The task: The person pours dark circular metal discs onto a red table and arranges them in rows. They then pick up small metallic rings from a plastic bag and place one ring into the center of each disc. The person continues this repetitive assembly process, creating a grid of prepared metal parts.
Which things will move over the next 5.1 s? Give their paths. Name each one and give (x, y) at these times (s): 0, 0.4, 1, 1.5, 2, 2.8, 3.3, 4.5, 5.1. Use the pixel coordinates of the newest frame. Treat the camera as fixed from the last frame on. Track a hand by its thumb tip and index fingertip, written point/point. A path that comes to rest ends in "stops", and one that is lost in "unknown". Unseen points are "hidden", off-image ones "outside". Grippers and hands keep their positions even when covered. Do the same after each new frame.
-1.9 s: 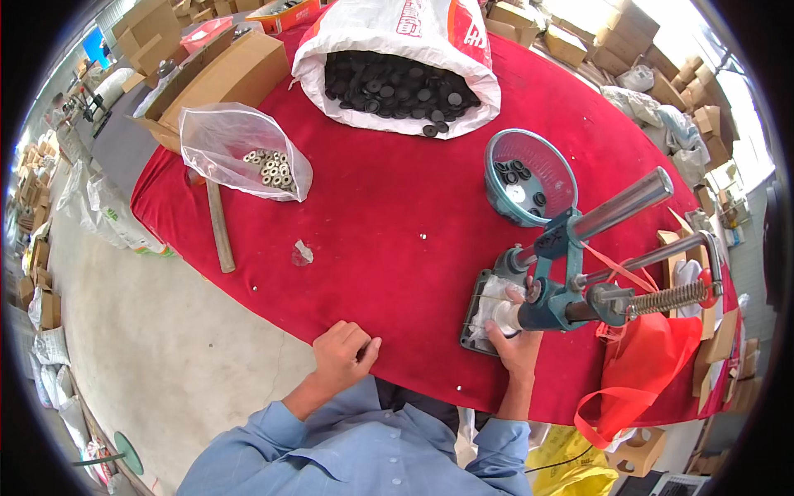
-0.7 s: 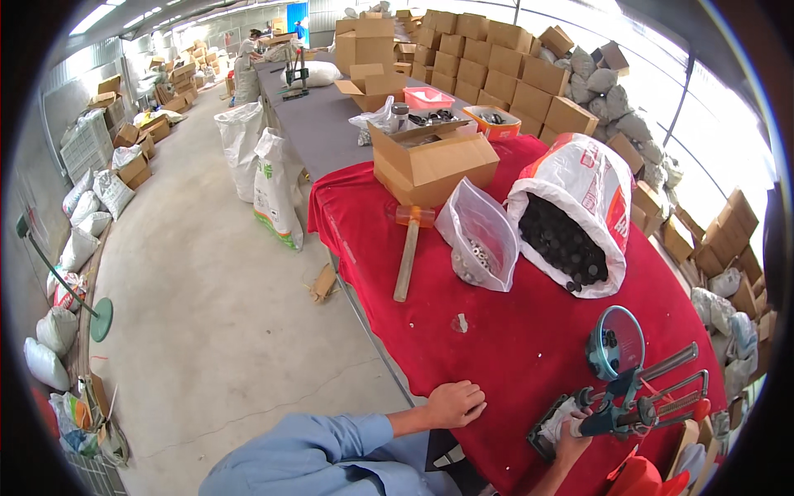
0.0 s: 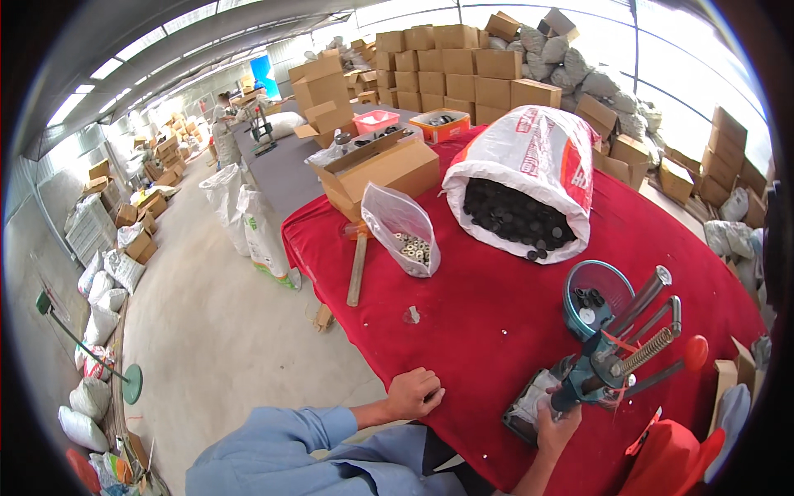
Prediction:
handful of dark round discs: hidden hidden hidden hidden hidden (512, 275) (497, 343) (486, 351) (483, 350)
left hand: (443, 390)/(432, 392) (435, 385)/(424, 388) (436, 386)/(425, 390) (427, 396)/(428, 392) (503, 236)/(497, 230) (513, 252)/(515, 250) (493, 332)/(504, 320) (504, 307)/(515, 295) (473, 328)/(483, 316)
right hand: (540, 405)/(559, 389) (548, 396)/(561, 390) (582, 410)/(589, 408) (589, 446)/(604, 447) (560, 238)/(571, 236) (519, 252)/(523, 244) (498, 337)/(510, 316) (520, 366)/(532, 352) (500, 350)/(505, 341)

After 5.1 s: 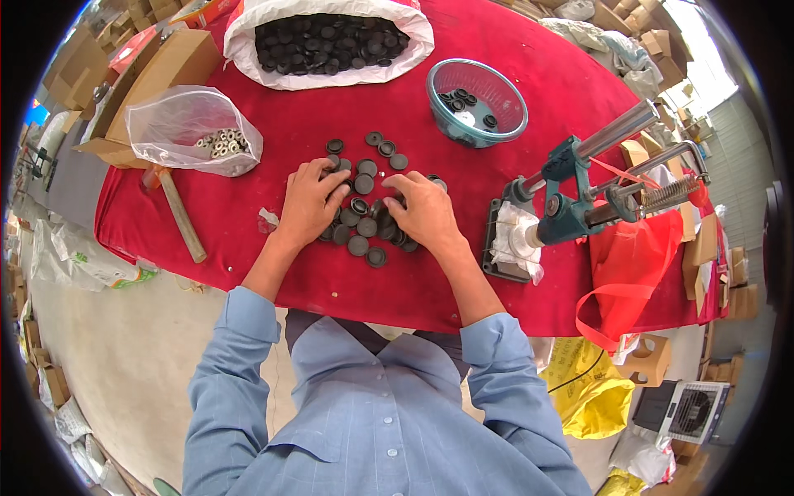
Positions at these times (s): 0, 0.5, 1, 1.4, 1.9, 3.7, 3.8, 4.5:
dark round disc: hidden hidden (343, 172) (307, 161) (302, 164) (281, 165) stops
left hand: (342, 192)/(345, 173) (361, 201)/(379, 180) (350, 191)/(340, 167) (318, 172)/(310, 152) (321, 168)/(307, 158) (322, 176)/(312, 180) (321, 176)/(310, 181) (298, 210)/(297, 194)
right hand: (389, 199)/(388, 187) (377, 230)/(377, 212) (409, 171)/(413, 152) (418, 174)/(418, 162) (379, 185)/(383, 171) (395, 153)/(398, 136) (397, 153)/(400, 135) (356, 199)/(348, 183)

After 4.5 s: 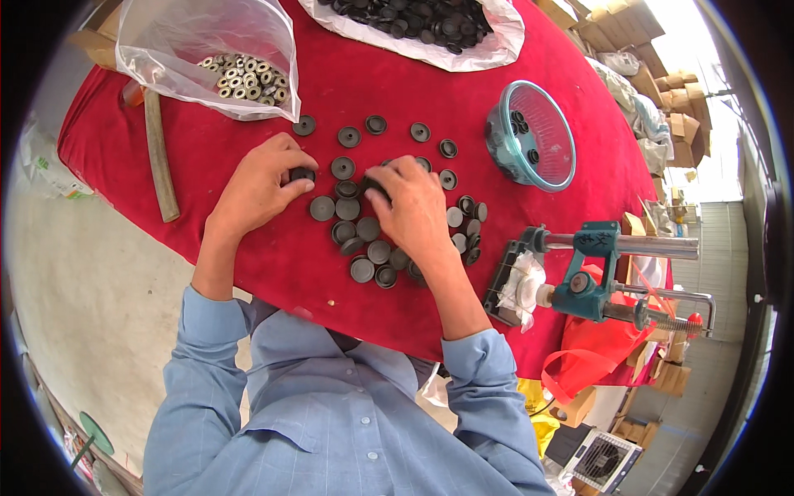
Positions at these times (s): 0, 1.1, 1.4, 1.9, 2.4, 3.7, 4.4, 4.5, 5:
dark round disc: (301, 176) (291, 162) stops
left hand: (306, 186)/(311, 165) (287, 223)/(281, 206) (330, 258)/(330, 234) (316, 259)/(320, 240) (353, 277)/(358, 255) (408, 236)/(427, 210) (299, 262)/(297, 259) (290, 271)/(288, 269) (303, 265)/(307, 257)
right hand: (376, 193)/(374, 172) (349, 220)/(351, 201) (348, 227)/(349, 202) (370, 189)/(366, 172) (374, 242)/(375, 212) (452, 227)/(463, 214) (458, 212)/(464, 195) (436, 222)/(445, 205) (484, 234)/(494, 219)

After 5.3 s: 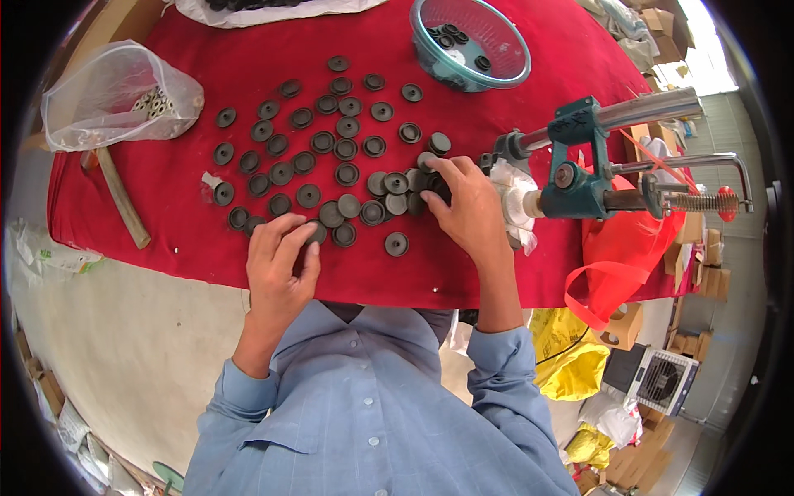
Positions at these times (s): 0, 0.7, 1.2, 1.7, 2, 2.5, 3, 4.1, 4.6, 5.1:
left hand: (308, 245)/(310, 225) (344, 227)/(343, 201) (333, 201)/(329, 190) (327, 216)/(322, 196) (325, 190)/(318, 183) (362, 200)/(367, 178) (367, 206)/(373, 189) (340, 216)/(340, 181) (348, 193)/(349, 177) (355, 198)/(356, 183)
right hand: (431, 194)/(436, 162) (396, 196)/(398, 171) (375, 188)/(379, 165) (392, 162)/(392, 152) (393, 157)/(394, 148) (401, 217)/(404, 201) (414, 233)/(418, 212) (415, 201)/(414, 172) (418, 189)/(421, 169) (424, 171)/(431, 145)

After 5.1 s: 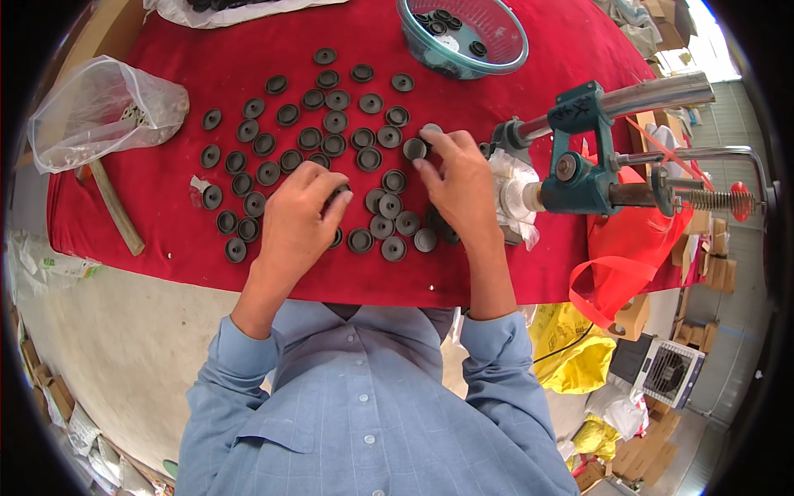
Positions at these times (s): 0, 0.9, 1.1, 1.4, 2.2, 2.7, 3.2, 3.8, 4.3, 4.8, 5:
left hand: (346, 195)/(346, 180) (345, 195)/(340, 167) (304, 195)/(300, 176) (222, 242)/(208, 222) (300, 259)/(298, 236) (255, 256)/(245, 246) (256, 246)/(246, 237) (248, 257)/(237, 245) (255, 258)/(224, 229) (283, 267)/(225, 212) (288, 265)/(226, 205)
right hand: (418, 164)/(424, 137) (430, 140)/(436, 120) (428, 136)/(433, 118) (442, 116)/(446, 106) (419, 243)/(423, 224) (426, 259)/(445, 228) (434, 247)/(445, 223) (413, 258)/(418, 235) (426, 243)/(427, 230) (413, 245)/(416, 214) (378, 235)/(378, 197)

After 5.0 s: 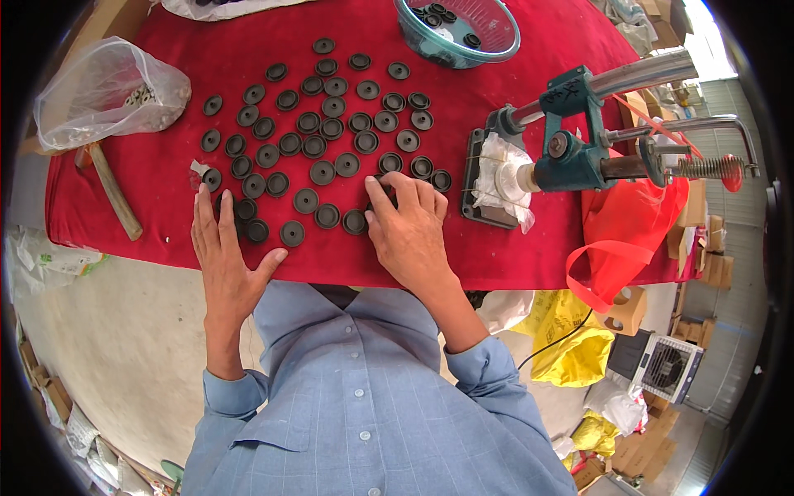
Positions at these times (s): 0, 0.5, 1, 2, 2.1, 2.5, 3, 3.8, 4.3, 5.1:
left hand: (284, 250)/(223, 190) (299, 247)/(236, 175) (305, 235)/(247, 167) (315, 248)/(281, 179) (259, 235)/(220, 185) (261, 250)/(220, 206) (271, 245)/(228, 194) (270, 148)/(249, 91) (293, 130)/(286, 78) (296, 226)/(259, 154)
right hand: (374, 219)/(373, 180) (376, 237)/(422, 174) (355, 215)/(392, 151) (351, 224)/(379, 159) (375, 225)/(406, 166) (351, 261)/(364, 204) (362, 253)/(374, 198) (306, 104)/(308, 62) (342, 101)/(355, 62) (358, 204)/(396, 143)

